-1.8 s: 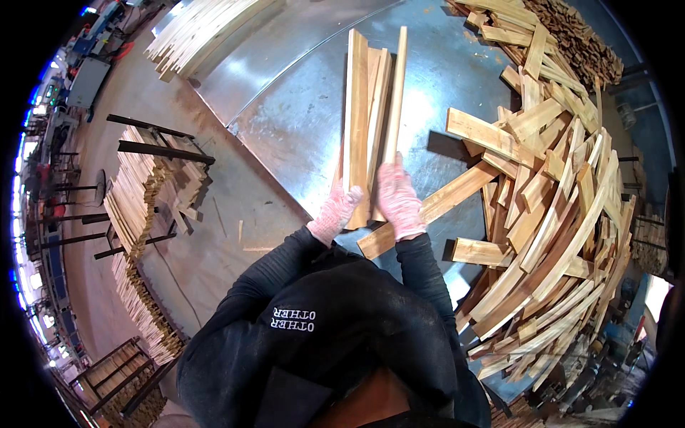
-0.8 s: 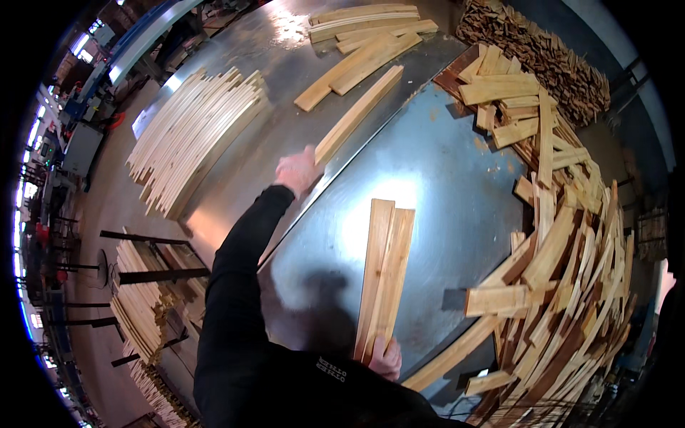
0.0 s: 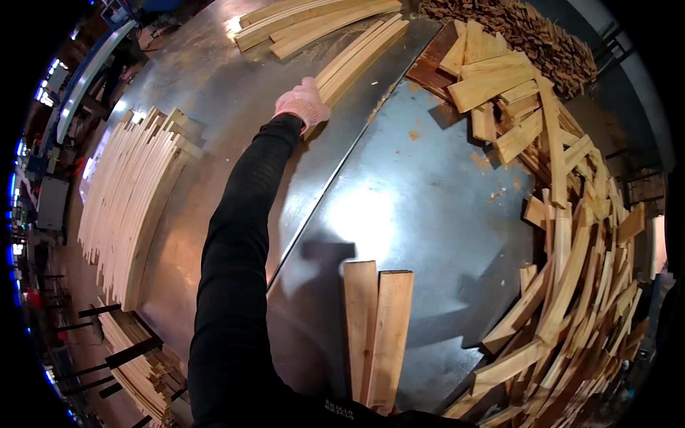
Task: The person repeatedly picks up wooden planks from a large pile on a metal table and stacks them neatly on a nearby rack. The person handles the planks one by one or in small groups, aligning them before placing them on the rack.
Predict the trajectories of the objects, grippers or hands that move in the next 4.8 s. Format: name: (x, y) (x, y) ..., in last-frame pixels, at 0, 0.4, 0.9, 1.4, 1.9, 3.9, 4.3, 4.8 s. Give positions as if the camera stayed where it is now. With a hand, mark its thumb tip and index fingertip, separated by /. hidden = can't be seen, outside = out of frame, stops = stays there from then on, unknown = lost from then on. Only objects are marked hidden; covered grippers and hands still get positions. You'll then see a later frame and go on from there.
golden wooden plank: (353, 64) (363, 39) (355, 44) (348, 49) stops
pale knotted plank: (362, 67) (368, 43) (361, 48) (354, 55) stops
bundle of wooden planks: (377, 337) (368, 331) (355, 356) (360, 367) (377, 355) (337, 358) (298, 348) (290, 338)
brown wooden plank: hidden hidden hidden hidden (592, 358) (363, 380) (385, 390) (368, 357)
left hand: (325, 112)/(308, 91) (340, 68)/(323, 50) (338, 400)/(311, 373) (346, 396)/(332, 368) (373, 396)/(352, 381) (355, 395)/(331, 361) (293, 384)/(269, 362) outside/(346, 409)
right hand: (369, 391)/(387, 383) (368, 387)/(393, 379) (359, 415)/(375, 385) outside/(355, 409) (543, 401)/(567, 387) outside/(347, 405) outside/(368, 416) outside/(365, 414)

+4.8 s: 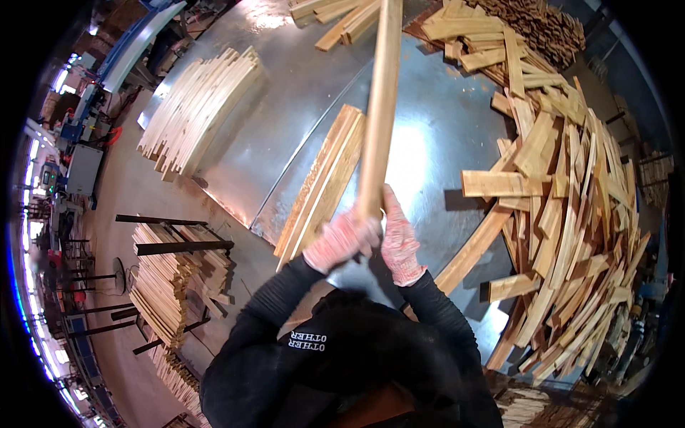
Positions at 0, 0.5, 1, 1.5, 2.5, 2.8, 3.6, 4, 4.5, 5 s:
brown wooden plank: (382, 107) (345, 62) hidden hidden hidden hidden hidden hidden hidden hidden
tan wooden plank: hidden hidden hidden hidden (476, 213) (421, 215) (377, 201) (377, 201) (377, 201) (345, 186)
reddish wooden plank: hidden hidden hidden hidden hidden hidden hidden (575, 210) (491, 151) (450, 152)
left hand: (370, 224)/(368, 210) (318, 106)/(311, 112) (459, 143)/(457, 125) (585, 197)/(615, 188) (487, 270)/(487, 246) (414, 251)/(409, 234) (547, 231)/(523, 222) (527, 251)/(512, 235) (416, 239)/(405, 226) (329, 228)/(297, 207)
right hand: (376, 218)/(384, 191) (411, 257)/(417, 239) (571, 234)/(591, 235) (546, 242)/(567, 232) (471, 283)/(485, 247) (580, 229)/(581, 230) (559, 242)/(572, 226) (528, 251)/(557, 232) (460, 222)/(489, 190) (392, 163)/(437, 148)

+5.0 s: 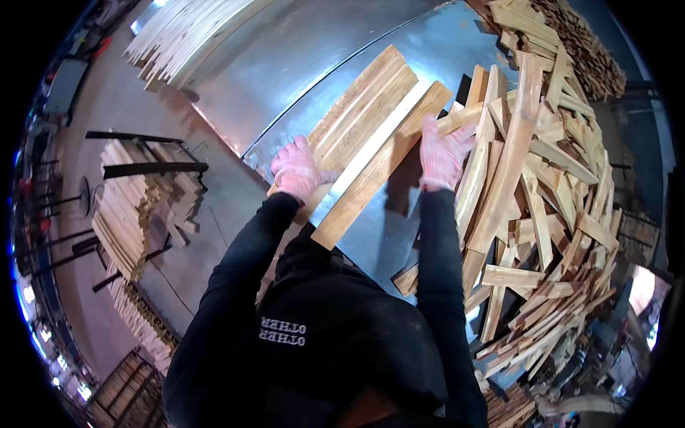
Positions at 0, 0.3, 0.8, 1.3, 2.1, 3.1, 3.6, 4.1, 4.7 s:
bundle of wooden planks: (348, 120) (359, 132) (313, 103) (318, 96) (321, 109) stops
tan wooden plank: (364, 134) (368, 138) (322, 106) (328, 100) (330, 105) hidden hidden hidden hidden
honey-colored plank: (380, 163) (380, 163) (380, 163) (380, 163) (380, 163) (392, 149) (289, 251) (177, 248) (82, 231)
smooth orange-tan plank: hidden (457, 103) (404, 131) (391, 129) (413, 126) (475, 141) (332, 215) (188, 201) (109, 200)
left hand: (334, 175)/(301, 143) (334, 183)/(316, 147) (313, 138)/(290, 119) (307, 152)/(276, 112) (330, 167)/(324, 137) (359, 200)/(350, 189) (275, 254)/(281, 236) (222, 282)/(226, 247) (145, 261)/(143, 249)
right hand: (427, 126)/(476, 129) (434, 139)/(465, 129) (316, 176)/(335, 149) (382, 165)/(397, 159) (407, 148)/(381, 128) (442, 230)/(428, 196) (378, 138)/(371, 141) (146, 125)/(110, 100) (100, 177)/(110, 187)

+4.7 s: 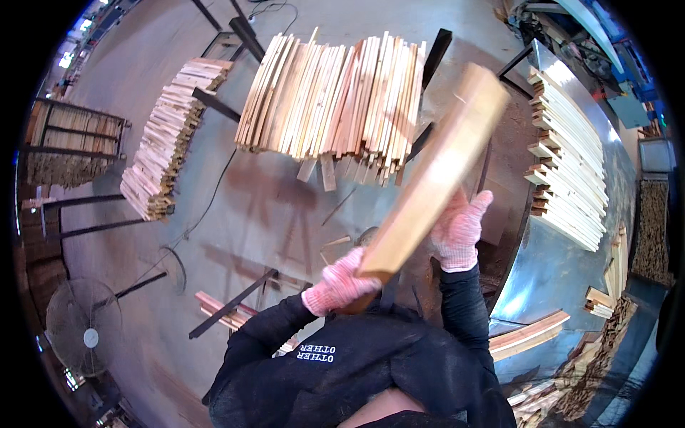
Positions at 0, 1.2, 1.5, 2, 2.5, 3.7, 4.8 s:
bundle of wooden planks: (527, 335) (527, 335) (527, 335) (527, 335) (527, 335) (527, 314) (533, 274)
pale yellow plank: hidden (504, 389) (493, 388) (501, 376) (493, 370) (503, 355) hidden
reddish wooden plank: (508, 406) (508, 406) (506, 404) (496, 415) (502, 391) (508, 369) hidden
amber wooden plank: hidden hidden hidden (466, 423) (466, 423) (466, 423) (479, 416)
left hand: (380, 283)/(375, 251) (464, 391)/(471, 385) (478, 403)/(475, 399) (496, 381)/(480, 384) (479, 383)/(472, 373) (485, 333)/(508, 309) (499, 281)/(525, 265)
right hand: (490, 195)/(442, 165) (463, 402)/(476, 411) (465, 413)/(469, 423) outside/(468, 416) (462, 399)/(470, 392) (463, 378)/(473, 377) (499, 416)/(499, 424)

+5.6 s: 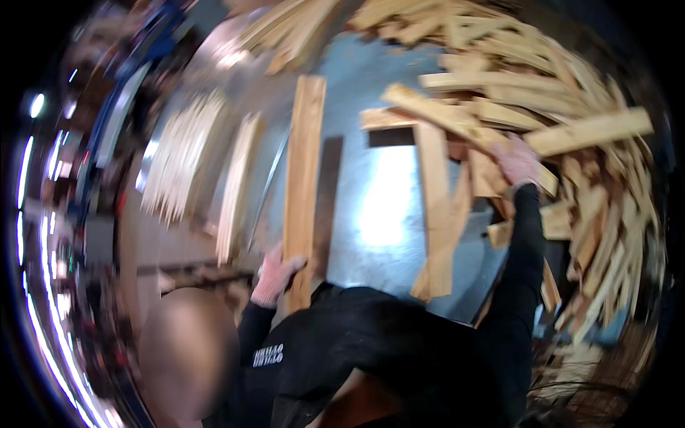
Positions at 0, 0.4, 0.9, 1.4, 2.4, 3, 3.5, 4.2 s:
bundle of wooden planks: (238, 187) (238, 187) (244, 172) (237, 189) hidden (220, 181) (186, 173) hidden
amber wooden plank: (303, 187) (275, 205) (251, 174) (245, 190) hidden hidden hidden hidden
light pinkish plank: (435, 203) (443, 182) (452, 154) (389, 168) (253, 185) (248, 178) hidden hidden
yellow plank with dark knot: (471, 131) (446, 172) (429, 171) (410, 134) (377, 178) (261, 174) (250, 170) (347, 179)
left hand: (302, 258)/(303, 244) (278, 220)/(284, 217) (247, 226)/(224, 207) (374, 210)/(384, 206) (246, 218)/(247, 212) (216, 215)/(221, 220) (219, 189)/(196, 179) (278, 230)/(274, 219)
right hand: (496, 146)/(513, 137) (458, 211)/(474, 202) (439, 246)/(464, 215) (390, 176)/(381, 185) (363, 209)/(362, 209) (240, 215)/(249, 206) (248, 198)/(242, 195) (439, 192)/(446, 166)

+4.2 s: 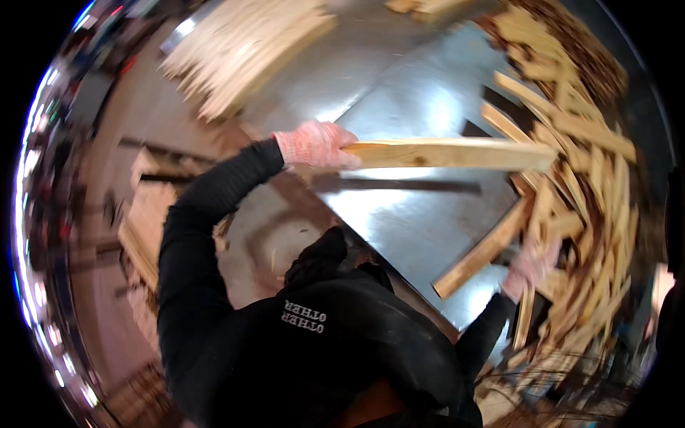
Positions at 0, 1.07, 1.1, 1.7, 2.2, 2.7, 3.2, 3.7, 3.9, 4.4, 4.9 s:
yellow plank with dark knot: (439, 154) (156, 213) (157, 211) hidden hidden hidden hidden hidden hidden hidden hidden
long streaked plank: hidden hidden hidden (423, 219) (466, 253) (485, 303) (538, 281) hidden hidden hidden hidden
reddish-brown plank: hidden hidden hidden (378, 191) (397, 217) (351, 208) (359, 143) (359, 143) (350, 128) (375, 140) (404, 156)
orange-brown plank: hidden hidden hidden (447, 173) (447, 173) (447, 173) (461, 192) (415, 188) (364, 140) (380, 147) (404, 165)
tan plank with red grain: hidden hidden hidden hidden (523, 144) (523, 144) (523, 144) (523, 144) (513, 141) (607, 155) (512, 168)
left hand: (353, 166)/(346, 151) (169, 228)/(169, 229) (170, 225)/(169, 225) (266, 214)/(265, 190) (324, 239)/(327, 209) (301, 240)/(298, 208) (420, 220)/(424, 172) (358, 209)/(368, 183) (294, 193)/(291, 155) (375, 168)/(367, 155) (395, 188)/(403, 195)
right hand: (512, 216)/(528, 201) (343, 174)/(359, 161) (342, 174)/(359, 162) (388, 223)/(422, 216) (460, 301)/(459, 266) (500, 348)/(483, 315) (493, 391)/(542, 335) (534, 88)/(544, 84) (502, 158)/(515, 129) (624, 149)/(622, 122) (538, 143)/(546, 137)

